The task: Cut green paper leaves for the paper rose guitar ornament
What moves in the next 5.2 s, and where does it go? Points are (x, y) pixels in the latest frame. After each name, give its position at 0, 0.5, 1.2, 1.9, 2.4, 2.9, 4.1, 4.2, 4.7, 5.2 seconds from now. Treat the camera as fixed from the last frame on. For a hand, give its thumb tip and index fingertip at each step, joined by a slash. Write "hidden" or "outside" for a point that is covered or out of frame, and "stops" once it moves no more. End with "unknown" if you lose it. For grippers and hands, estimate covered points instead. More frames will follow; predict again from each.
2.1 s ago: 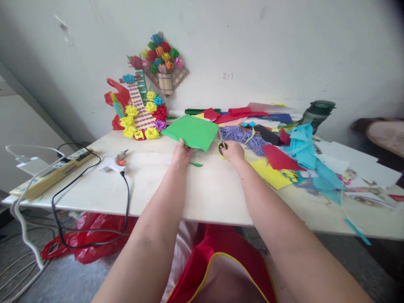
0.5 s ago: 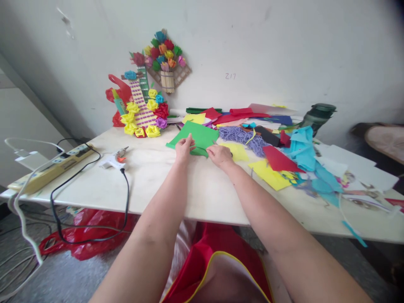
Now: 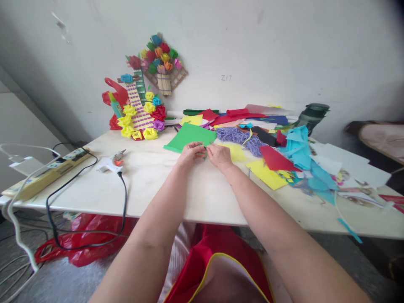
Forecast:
left hand: (205, 146)/(203, 144) (203, 148)/(200, 147) (204, 146)/(202, 147) (202, 143)/(198, 148) (200, 141)/(198, 147) (198, 140)/(198, 145) (210, 148)/(205, 152) stops
right hand: (207, 148)/(207, 150) (208, 149)/(207, 151) (204, 146)/(208, 155) (199, 147)/(206, 154) (199, 149)/(205, 155) (197, 152)/(204, 156) (206, 143)/(209, 147) (207, 143)/(210, 148) (210, 142)/(214, 148) (212, 140)/(217, 145)

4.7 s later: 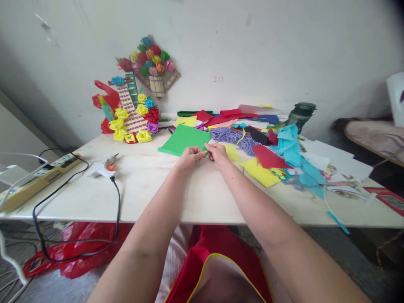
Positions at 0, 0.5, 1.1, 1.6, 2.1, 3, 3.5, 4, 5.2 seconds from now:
small green paper leaf: (205, 151) (203, 151) (200, 154) (201, 152) (201, 153) (165, 139) (148, 144) (146, 153) (146, 153)
small green paper leaf: hidden hidden (208, 146) (206, 146) (207, 147) (204, 149) (201, 155) (200, 157) hidden
left hand: (208, 152)/(202, 157) (207, 151)/(201, 154) (205, 149)/(200, 154) (203, 149)/(200, 156) (207, 150)/(201, 155) (164, 142)/(167, 145) (148, 148)/(149, 148) (170, 146)/(169, 140) (182, 147)/(184, 151)
right hand: (204, 143)/(208, 149) (206, 141)/(211, 146) (208, 140)/(214, 146) (205, 143)/(211, 148) (207, 142)/(213, 148) (205, 144)/(205, 149) (203, 148)/(202, 155) (199, 152)/(199, 154) (199, 157)/(194, 153)

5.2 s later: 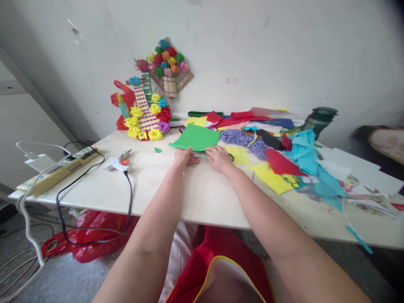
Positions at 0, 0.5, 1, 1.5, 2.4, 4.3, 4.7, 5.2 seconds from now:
large green paper sheet: (196, 138) (195, 138) (193, 137) (192, 140) (193, 141) (185, 139) stops
black-handled scissors: (229, 156) (229, 156) (229, 156) (229, 156) hidden hidden (213, 159) (205, 156)
left hand: (192, 147)/(194, 150) (193, 149)/(193, 147) (194, 147)/(194, 146) (198, 149)/(200, 147) (197, 147)/(197, 145) (188, 141)/(189, 142) stops
right hand: (208, 157)/(203, 153) (207, 157)/(204, 157) (204, 154)/(206, 159) (210, 146)/(208, 152) (213, 152)/(211, 154) unknown

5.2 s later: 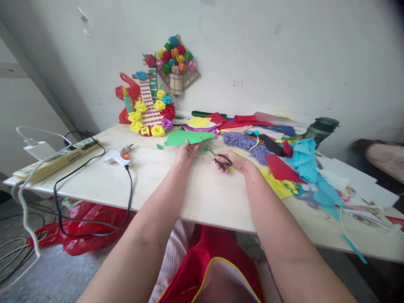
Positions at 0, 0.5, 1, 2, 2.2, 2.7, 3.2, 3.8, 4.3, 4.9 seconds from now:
left hand: (188, 140)/(191, 139) (187, 140)/(190, 139) (191, 141)/(193, 140) (196, 143)/(199, 142) (196, 143)/(199, 142) (196, 143)/(199, 142) (196, 143)/(199, 143) (195, 143)/(199, 142) (195, 143)/(199, 142) (201, 145)/(202, 146)
right hand: (216, 158)/(214, 162) (222, 162)/(219, 165) (216, 157)/(216, 162) (209, 153)/(210, 159) (209, 152)/(211, 159) (209, 153)/(213, 160) (209, 152)/(210, 158) (207, 152)/(211, 159) (207, 152)/(211, 159) (204, 155)/(211, 160)

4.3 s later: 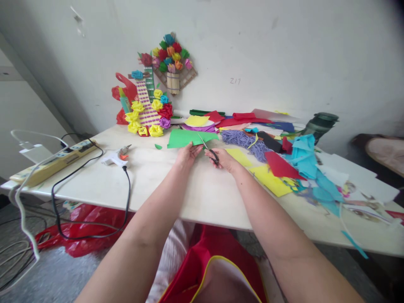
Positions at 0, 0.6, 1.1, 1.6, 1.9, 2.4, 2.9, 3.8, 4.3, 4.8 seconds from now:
left hand: (193, 142)/(197, 141) (199, 144)/(200, 145) (199, 145)/(199, 145) (198, 144)/(195, 144) (197, 144)/(194, 143) (196, 143)/(193, 144) (188, 140)/(189, 139) stops

